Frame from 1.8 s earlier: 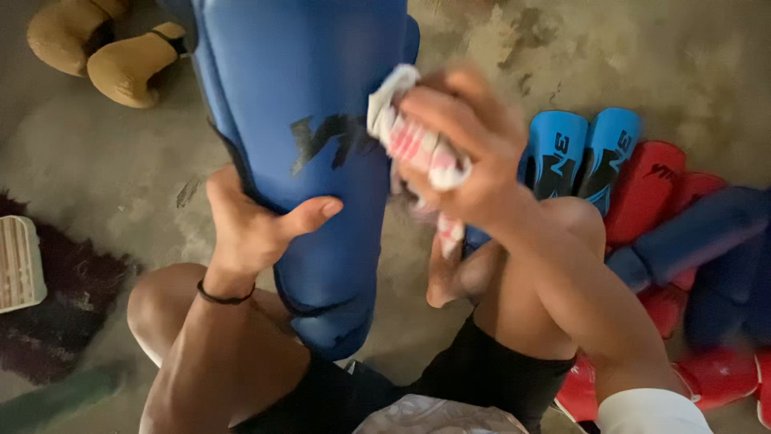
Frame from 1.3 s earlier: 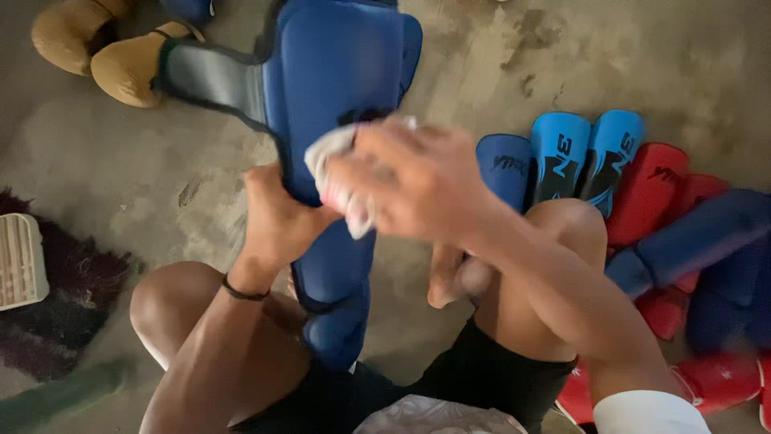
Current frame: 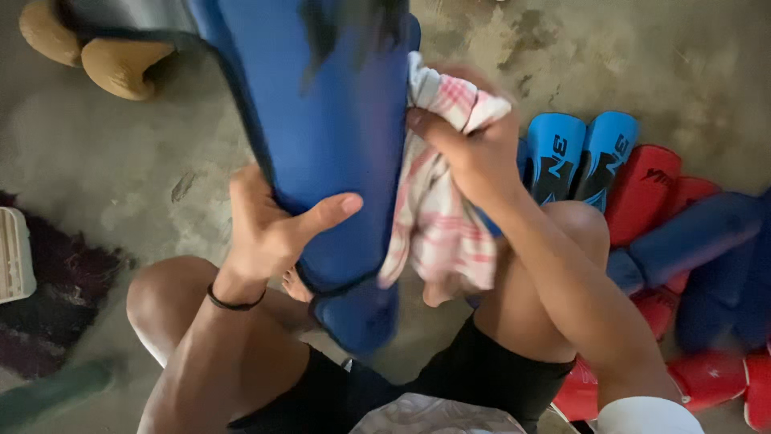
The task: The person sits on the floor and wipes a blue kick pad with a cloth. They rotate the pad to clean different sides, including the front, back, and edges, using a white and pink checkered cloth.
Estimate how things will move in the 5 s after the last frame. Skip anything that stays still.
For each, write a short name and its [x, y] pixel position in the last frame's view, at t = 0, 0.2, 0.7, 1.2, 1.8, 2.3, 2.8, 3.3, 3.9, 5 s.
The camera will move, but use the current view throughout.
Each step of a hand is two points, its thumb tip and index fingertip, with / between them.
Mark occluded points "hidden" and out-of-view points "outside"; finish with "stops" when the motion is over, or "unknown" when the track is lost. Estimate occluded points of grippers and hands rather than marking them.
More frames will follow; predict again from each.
blue kick pad (shin guard): [325, 115] [333, 113] [326, 103] [312, 109] [311, 123] [311, 133] [308, 130] [285, 122] [266, 117] [289, 124]
white and pink checkered cloth: [440, 181] [411, 153] [344, 162] [346, 164] [372, 160] [416, 160] [424, 188] [421, 163] [410, 182] [433, 175]
left hand: [354, 201]/[333, 159] [363, 193]/[335, 166] [348, 181]/[324, 180] [355, 191]/[323, 186] [343, 206]/[320, 159] [328, 210]/[312, 143] [325, 222]/[311, 156] [299, 213]/[275, 132] [289, 205]/[256, 117] [284, 220]/[270, 141]
right hand: [409, 118]/[413, 103] [399, 170]/[414, 106] [334, 163]/[341, 142] [360, 167]/[350, 107] [386, 167]/[366, 106] [387, 192]/[385, 148] [420, 179]/[419, 133] [400, 172]/[386, 152] [395, 167]/[391, 134] [394, 130]/[406, 86]

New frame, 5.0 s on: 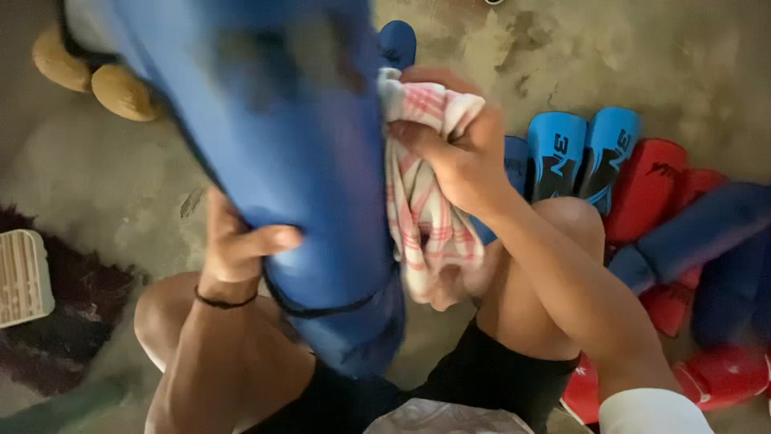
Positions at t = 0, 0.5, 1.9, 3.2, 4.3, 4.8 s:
blue kick pad (shin guard): [283, 139] [286, 135] [303, 131] [333, 116] [312, 116] [312, 125]
white and pink checkered cloth: [424, 181] [412, 167] [409, 204] [412, 143] [335, 181] [385, 135]
left hand: [282, 231]/[267, 156] [304, 222]/[269, 134] [307, 183]/[297, 192] [336, 181]/[310, 131] [338, 193]/[289, 146] [343, 210]/[293, 149]
right hand: [385, 139]/[393, 97] [414, 151]/[403, 108] [388, 135]/[393, 111] [404, 136]/[432, 84] [351, 154]/[333, 139] [376, 145]/[358, 116]

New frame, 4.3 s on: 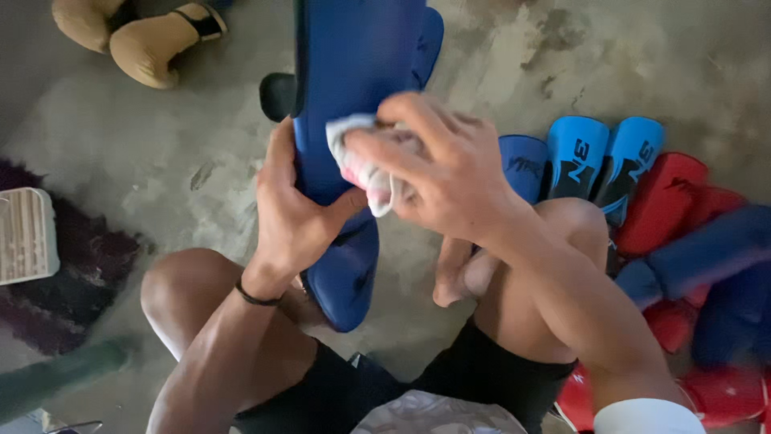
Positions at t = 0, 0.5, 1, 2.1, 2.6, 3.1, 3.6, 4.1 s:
blue kick pad (shin guard): [349, 96] [349, 106] [342, 97] [318, 97] [343, 116] [337, 106] [339, 103] [366, 105]
white and pink checkered cloth: [367, 166] [424, 123] [407, 174] [414, 189] [477, 156] [447, 191] [422, 167] [449, 132]
left hand: [369, 180]/[322, 126] [373, 197]/[325, 130] [341, 190]/[329, 135] [316, 189]/[302, 160] [301, 216]/[312, 168] [328, 213]/[314, 169] [345, 191]/[311, 164] [372, 204]/[345, 154]
right hand: [386, 140]/[371, 122] [413, 133]/[399, 100] [409, 147]/[411, 126] [406, 184]/[400, 162] [455, 162]/[449, 133] [439, 176]/[445, 139] [409, 176]/[405, 150] [440, 123]/[452, 92]

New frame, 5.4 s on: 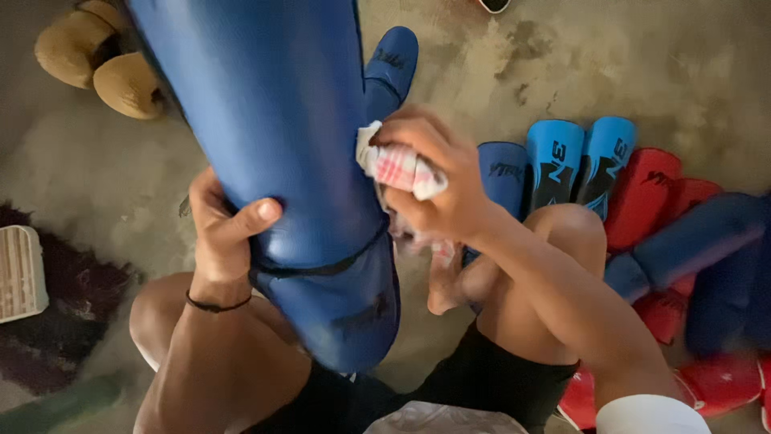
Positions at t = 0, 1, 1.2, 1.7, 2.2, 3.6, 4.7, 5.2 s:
blue kick pad (shin guard): [277, 115] [314, 126] [266, 112] [297, 106] [296, 104] [331, 124] [372, 99] [333, 113]
white and pink checkered cloth: [400, 175] [430, 184] [429, 215] [434, 192] [405, 185] [392, 160] [368, 153] [395, 156]
left hand: [278, 204]/[267, 178] [317, 222]/[294, 189] [280, 208]/[252, 172] [309, 195]/[279, 170] [335, 190]/[304, 175] [351, 198]/[317, 170] [353, 209]/[329, 186] [343, 213]/[317, 175]
right hand: [392, 171]/[380, 140] [393, 157]/[389, 128] [376, 182]/[360, 156] [391, 163]/[380, 139] [382, 180]/[382, 140] [371, 187]/[364, 138] [362, 164]/[345, 133] [388, 162]/[381, 115]

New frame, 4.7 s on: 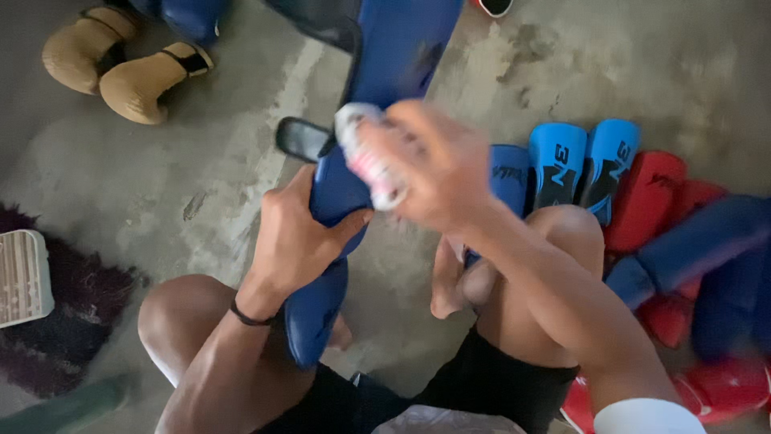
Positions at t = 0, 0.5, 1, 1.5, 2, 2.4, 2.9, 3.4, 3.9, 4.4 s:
blue kick pad (shin guard): [373, 102] [336, 117] [321, 124] [323, 123] [311, 120] [338, 128] [383, 115] [339, 98] [324, 100] [339, 92]
white and pink checkered cloth: [370, 157] [397, 159] [400, 169] [434, 153] [442, 195] [459, 203] [499, 173] [427, 151] [352, 182] [360, 155]
left hand: [356, 212]/[332, 189] [346, 216]/[320, 178] [336, 206]/[307, 187] [333, 218]/[308, 191] [312, 224]/[285, 183] [322, 204]/[311, 173] [364, 295]/[362, 221] [368, 206]/[322, 217] [339, 208]/[324, 187] [356, 211]/[330, 191]
right hand: [364, 167]/[348, 137] [390, 165]/[383, 119] [400, 183]/[395, 125] [413, 141]/[413, 112] [396, 152]/[402, 106] [393, 184]/[394, 136] [463, 134]/[457, 77] [421, 159]/[435, 99] [330, 194]/[332, 175] [348, 142]/[354, 122]

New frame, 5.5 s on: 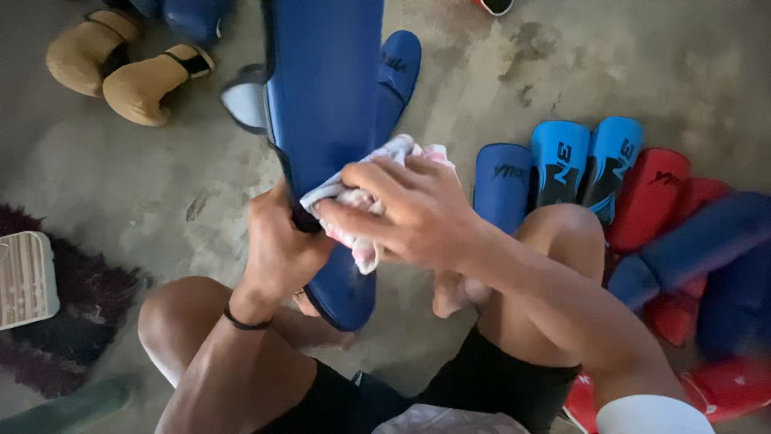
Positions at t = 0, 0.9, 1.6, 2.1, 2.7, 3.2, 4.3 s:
blue kick pad (shin guard): [325, 102] [301, 100] [289, 105] [292, 106] [336, 121] [324, 108] [333, 108]
white and pink checkered cloth: [361, 205] [379, 193] [407, 182] [418, 176] [449, 149] [377, 200] [372, 218]
left hand: [342, 213]/[323, 193] [331, 210]/[311, 180] [278, 208]/[277, 161] [285, 206]/[253, 171] [324, 238]/[304, 203] [345, 211]/[331, 197] [339, 216]/[325, 219]
right hand: [329, 213]/[328, 196] [378, 185]/[366, 147] [402, 179]/[395, 134] [392, 170]/[390, 140] [428, 118]/[441, 91] [380, 205]/[372, 172] [387, 248]/[351, 199]

